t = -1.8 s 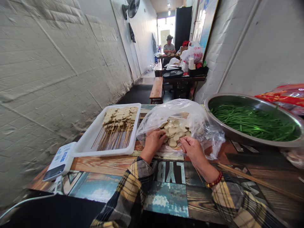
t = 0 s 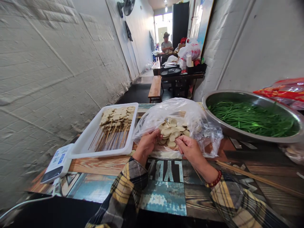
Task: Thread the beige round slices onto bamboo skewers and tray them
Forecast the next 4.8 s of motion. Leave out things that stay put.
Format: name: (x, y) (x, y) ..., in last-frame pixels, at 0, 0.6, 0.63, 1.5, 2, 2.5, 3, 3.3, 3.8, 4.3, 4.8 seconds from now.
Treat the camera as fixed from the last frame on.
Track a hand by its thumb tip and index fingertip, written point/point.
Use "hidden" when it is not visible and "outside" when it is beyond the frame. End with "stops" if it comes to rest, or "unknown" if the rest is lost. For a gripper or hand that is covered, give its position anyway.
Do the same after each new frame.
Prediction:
thin bamboo skewer: (184, 153) (179, 153) (179, 153) stops
right hand: (175, 139)/(176, 144) (172, 145)/(173, 151) (172, 146)/(173, 152) (171, 149)/(171, 154) stops

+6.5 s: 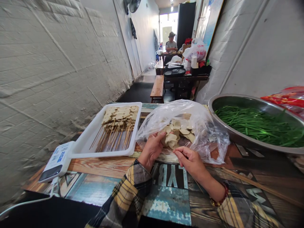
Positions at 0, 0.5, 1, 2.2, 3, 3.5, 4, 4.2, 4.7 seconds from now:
thin bamboo skewer: (181, 158) (181, 158) (182, 156) (185, 156) (194, 154) (192, 154) (184, 157) (184, 157) (196, 163)
beige round slice: (173, 144) (173, 145) (175, 143) (178, 142) (177, 145) (177, 145) (177, 146) (178, 148) (193, 157)
beige round slice: (171, 140) (171, 140) (173, 139) (176, 139) hidden hidden (171, 142) (172, 146) (186, 154)
beige round slice: (166, 136) (166, 136) (169, 136) (171, 136) hidden hidden (166, 136) (167, 139) (180, 148)
left hand: (168, 132)/(169, 130) (167, 131)/(168, 130) (169, 132)/(171, 131) (176, 136)/(175, 136) (170, 140)/(171, 137) unknown
right hand: (175, 152)/(173, 155) (177, 150)/(174, 155) (178, 148)/(175, 153) (179, 146)/(178, 153) (189, 138)/(185, 142) (187, 140)/(183, 145) (179, 150)/(177, 155) (181, 152)/(179, 158) (197, 161)/(196, 169)

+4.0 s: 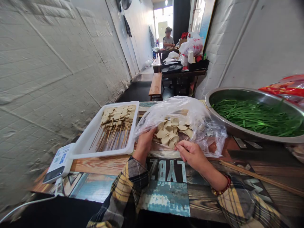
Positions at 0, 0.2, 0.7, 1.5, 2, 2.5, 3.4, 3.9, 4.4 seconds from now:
thin bamboo skewer: (181, 153) (182, 153) (194, 157) (192, 157) stops
beige round slice: (174, 142) (175, 145) (190, 152) (189, 152) (188, 152) (188, 151) stops
beige round slice: (168, 139) (169, 142) (183, 150) (182, 149) (181, 150) (181, 148) stops
beige round slice: (163, 134) (164, 136) (177, 144) (176, 143) stops
left hand: (157, 127)/(157, 127) (157, 127)/(157, 128) (167, 130)/(166, 128) (168, 130)/(164, 129) (168, 131)/(165, 130) (170, 131)/(167, 132) (168, 132)/(165, 132) (168, 131)/(164, 132) (169, 133)/(166, 133)
right hand: (176, 146)/(174, 151) (178, 148)/(177, 154) (194, 156)/(194, 163) (192, 157)/(191, 163) (192, 157)/(191, 164) (192, 156)/(191, 162) (192, 156)/(190, 159) (193, 156)/(189, 157) (192, 156)/(188, 156)

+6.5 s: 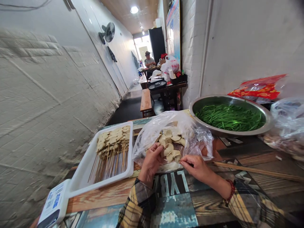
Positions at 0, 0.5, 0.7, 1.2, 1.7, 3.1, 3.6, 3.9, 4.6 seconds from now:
thin bamboo skewer: (182, 161) (181, 158) (181, 163) (179, 161) (181, 160) (177, 159) (177, 158) (176, 157) (175, 164)
beige round slice: (177, 156) (175, 156) (175, 158) (172, 159) (174, 155) (169, 155) (170, 156) (169, 155) (173, 157)
left hand: (165, 147)/(162, 148) (163, 146)/(161, 144) (164, 147)/(162, 147) (165, 147)/(162, 147) (163, 146)/(162, 142) (163, 147)/(164, 146) (163, 147)/(163, 145) (160, 145)/(162, 143) (172, 151)/(169, 149)
right hand: (181, 162)/(181, 167) (183, 155)/(180, 157) (178, 148)/(176, 144) (169, 151)/(168, 151) (179, 141)/(175, 142) (173, 153)/(173, 158) (173, 153)/(173, 157) (172, 154)/(172, 158) (169, 165)/(176, 172)

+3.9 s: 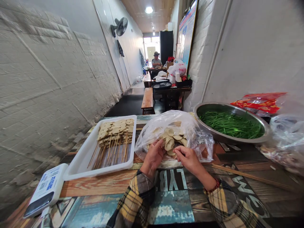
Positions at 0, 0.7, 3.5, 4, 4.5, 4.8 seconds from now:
left hand: (165, 140)/(166, 138) (175, 147)/(172, 145) unknown
right hand: (175, 150)/(173, 154) (172, 160)/(177, 168) outside outside unknown

